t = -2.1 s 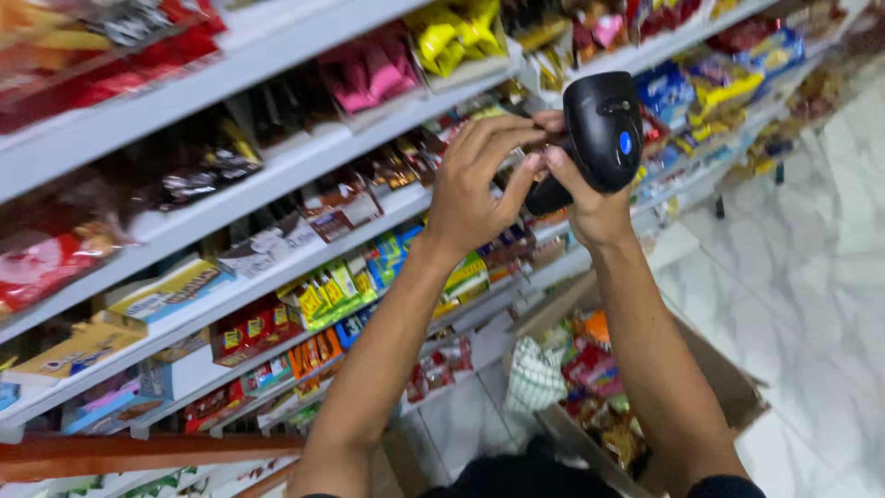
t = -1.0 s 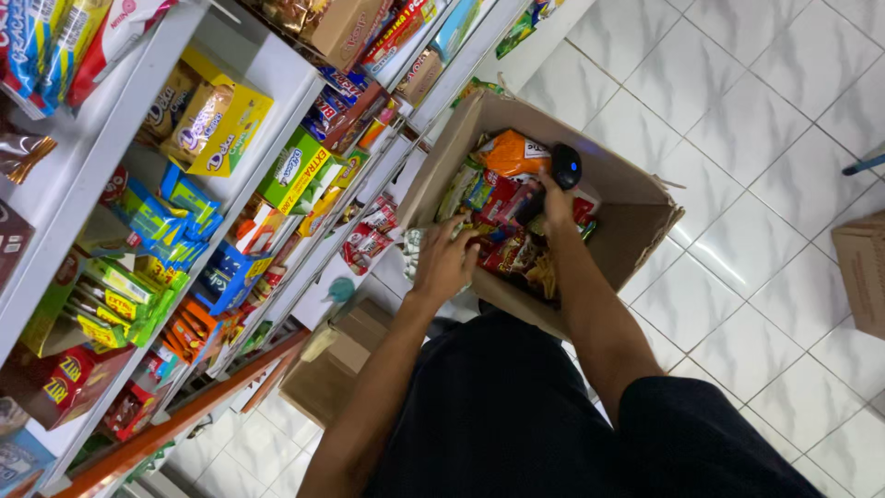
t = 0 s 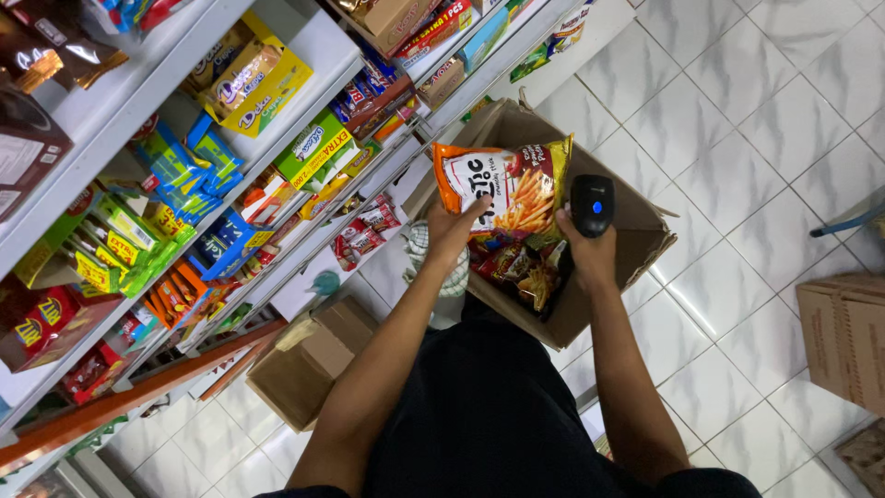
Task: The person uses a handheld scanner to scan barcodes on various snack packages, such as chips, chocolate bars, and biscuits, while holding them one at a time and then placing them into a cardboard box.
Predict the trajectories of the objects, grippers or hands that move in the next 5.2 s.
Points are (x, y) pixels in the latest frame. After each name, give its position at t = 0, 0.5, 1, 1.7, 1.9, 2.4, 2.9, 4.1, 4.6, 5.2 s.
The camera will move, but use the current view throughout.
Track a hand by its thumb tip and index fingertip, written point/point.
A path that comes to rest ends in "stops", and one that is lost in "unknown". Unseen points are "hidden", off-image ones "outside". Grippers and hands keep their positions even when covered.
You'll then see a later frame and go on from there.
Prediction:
black handheld barcode scanner: (592, 206) (603, 211) (530, 222) (266, 365) (237, 389) (220, 413) (195, 443) (177, 469) (160, 405) (73, 439)
orange Tic Tic snack bag: (503, 188) (505, 192) (430, 232) (291, 345) (279, 368) (272, 403) (268, 434) (181, 397) (194, 368) (131, 339)
left hand: (488, 203)/(477, 189) (454, 196)/(457, 182) (336, 261)/(363, 254) (263, 437)/(202, 404) (202, 427)/(211, 400) (152, 464)/(174, 430) (131, 482)/(129, 457) (52, 477)/(65, 468) outside outside
right hand: (559, 216)/(567, 208) (561, 224)/(572, 201) (493, 241)/(499, 219) (255, 393)/(252, 372) (227, 419)/(225, 395) (213, 455)/(218, 417) (207, 481)/(194, 445) (199, 493)/(198, 467) (143, 441)/(144, 389) (83, 479)/(47, 410)

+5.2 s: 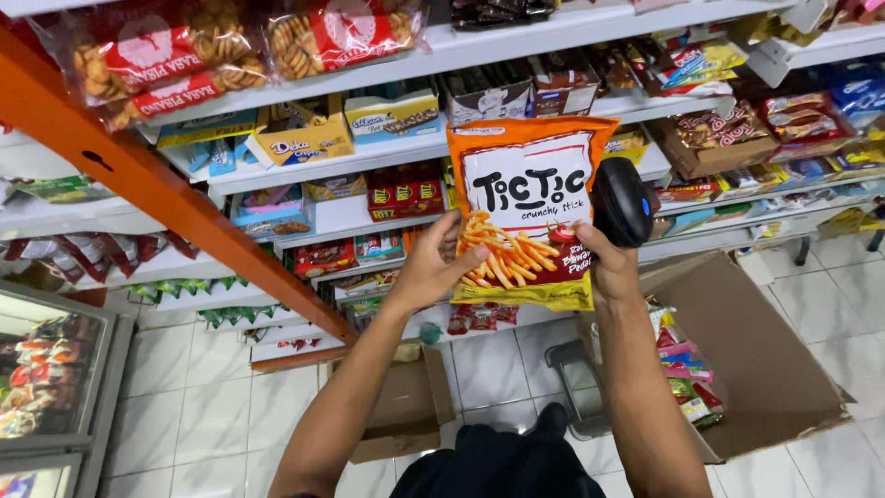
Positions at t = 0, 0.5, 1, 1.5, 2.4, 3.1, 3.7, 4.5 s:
black handheld barcode scanner: (622, 203) (678, 160) outside outside outside outside (681, 407) (661, 394)
orange Tic Tic snack bag: (527, 212) (557, 143) outside outside outside hidden hidden hidden
left hand: (485, 252)/(477, 214) (503, 186)/(494, 147) outside outside outside (808, 279)/(825, 261) (652, 380)/(634, 377) (687, 366)/(680, 365)
right hand: (577, 233)/(588, 189) (617, 180)/(643, 141) outside outside outside (847, 290)/(859, 271) (666, 404)/(661, 408) (665, 419)/(668, 412)

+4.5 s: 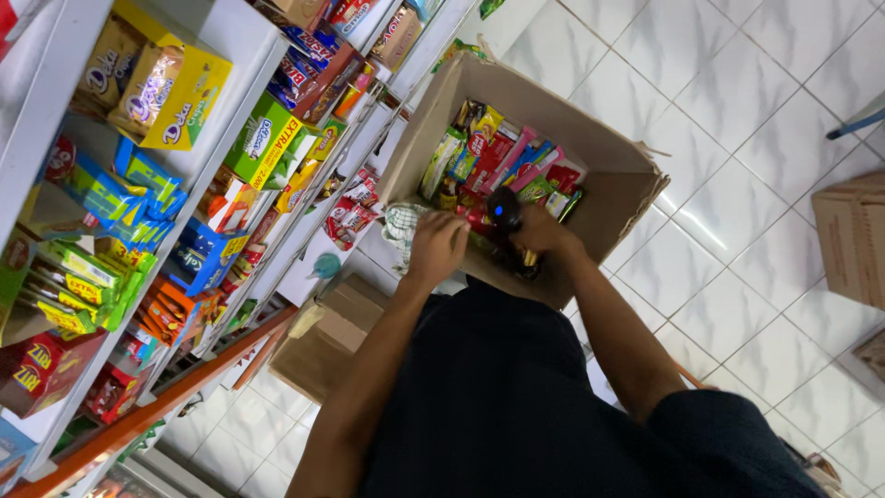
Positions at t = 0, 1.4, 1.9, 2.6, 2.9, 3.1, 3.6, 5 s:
black handheld barcode scanner: (503, 212) (351, 264) (288, 321) (259, 375) (237, 390) (218, 401) (228, 416) (372, 291)
dark French Fries snack bag: (506, 249) (281, 358) (209, 430) (177, 468) (156, 465) (168, 446) (160, 448) (272, 361)
left hand: (469, 227)/(466, 225) (263, 344)/(251, 322) (229, 450)/(165, 417) (217, 481)/(152, 450) outside/(171, 442) (223, 445)/(245, 408) (196, 450)/(215, 412) (296, 372)/(296, 351)
right hand: (515, 238)/(518, 224) (332, 315)/(326, 265) (282, 359)/(283, 329) (261, 411)/(265, 386) (235, 423)/(239, 395) (218, 433)/(221, 406) (228, 444)/(235, 428) (389, 306)/(379, 288)

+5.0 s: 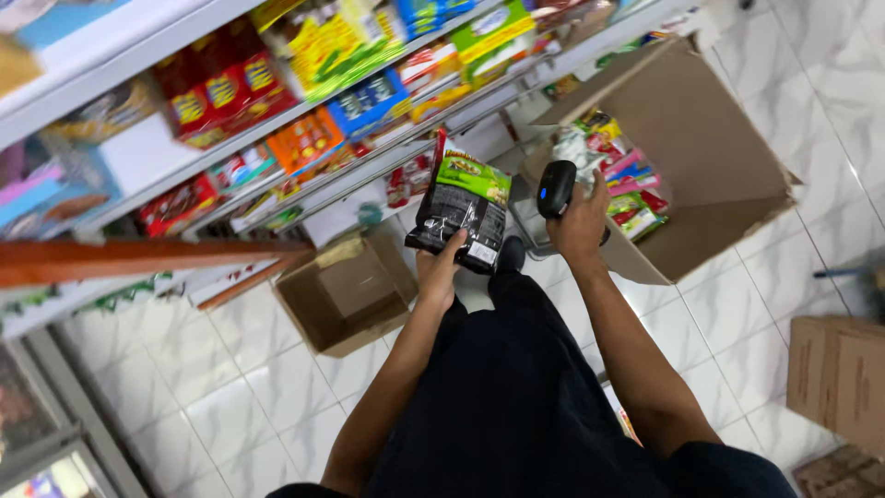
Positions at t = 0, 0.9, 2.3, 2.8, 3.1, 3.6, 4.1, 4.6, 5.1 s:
black handheld barcode scanner: (556, 190) (524, 214) (684, 220) (641, 174) (659, 141) (632, 165) (703, 84) outside hidden
dark French Fries snack bag: (463, 205) (465, 225) (568, 213) (597, 239) (509, 199) (532, 178) (613, 121) (320, 54) hidden
green and white checked cloth: (578, 152) (498, 179) (610, 213) (610, 247) (593, 176) (568, 187) (563, 197) (559, 206) (559, 206)
left hand: (463, 233)/(451, 222) (469, 245)/(462, 241) (549, 228)/(582, 205) (567, 245)/(608, 233) (492, 234)/(484, 215) (523, 211)/(513, 213) (628, 227)/(666, 175) (292, 239)/(212, 165) unknown
right hand: (555, 213)/(575, 184) (514, 232)/(533, 195) (640, 234)/(647, 229) (639, 200)/(645, 179) (636, 164)/(645, 160) (609, 181)/(617, 182) (638, 135)/(653, 74) (462, 50)/outside unknown

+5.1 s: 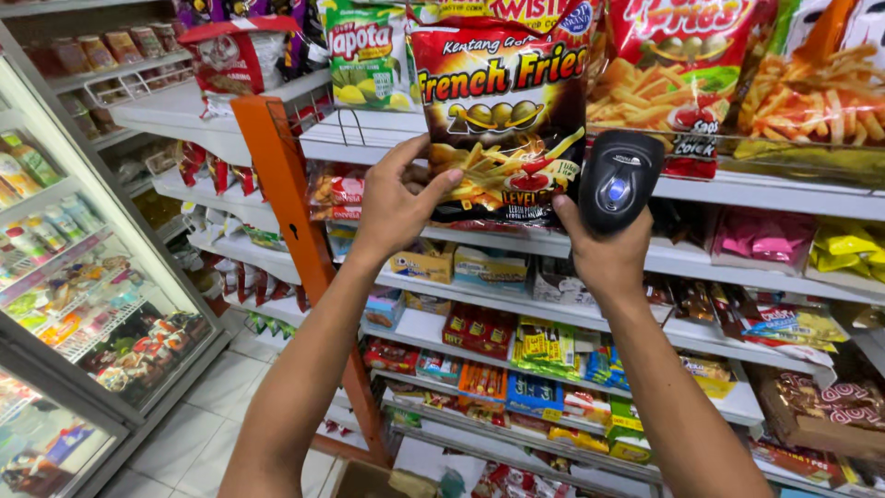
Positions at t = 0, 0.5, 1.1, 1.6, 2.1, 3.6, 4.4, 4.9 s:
black handheld barcode scanner: (618, 181) (629, 132) (624, 137) (621, 138) (736, 356) outside outside outside
dark French Fries snack bag: (501, 122) (504, 25) (533, 64) (523, 64) (532, 134) hidden hidden hidden
left hand: (457, 174)/(439, 138) (463, 51)/(448, 23) (487, 97)/(473, 73) (498, 112)/(486, 103) (669, 354)/(691, 331) outside outside outside
right hand: (557, 198)/(580, 190) (587, 147)/(622, 123) (596, 151)/(623, 118) (586, 157)/(616, 121) (684, 349)/(724, 320) outside outside outside

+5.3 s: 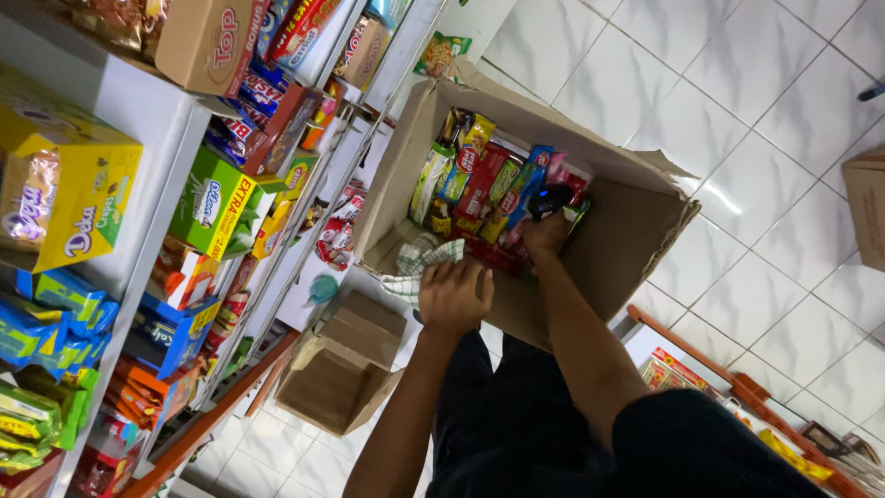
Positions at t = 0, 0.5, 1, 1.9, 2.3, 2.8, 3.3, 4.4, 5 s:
black handheld barcode scanner: (549, 201) (553, 199) (481, 289) (407, 325) (423, 370) (459, 398) (438, 431) (466, 380) (406, 297)
green and white checked cloth: (419, 266) (419, 266) (419, 266) (395, 312) (400, 327) (430, 328) (429, 346) (439, 319) (387, 294)
pink wrapped snack bars: (542, 194) (526, 203) (371, 409) outside outside outside outside outside outside
left hand: (487, 272)/(477, 271) (488, 274)/(480, 268) (452, 306)/(440, 277) (358, 364)/(365, 343) (358, 363)/(362, 342) (376, 365)/(388, 343) (398, 357)/(410, 313) (413, 348)/(414, 327) (344, 369)/(338, 357)
right hand: (521, 212)/(547, 189) (518, 220)/(525, 212) (467, 347)/(461, 311) (378, 370)/(383, 330) (379, 400)/(403, 362) (401, 399)/(423, 389) (389, 433)/(417, 423) (412, 398)/(436, 380) (404, 332)/(408, 310)

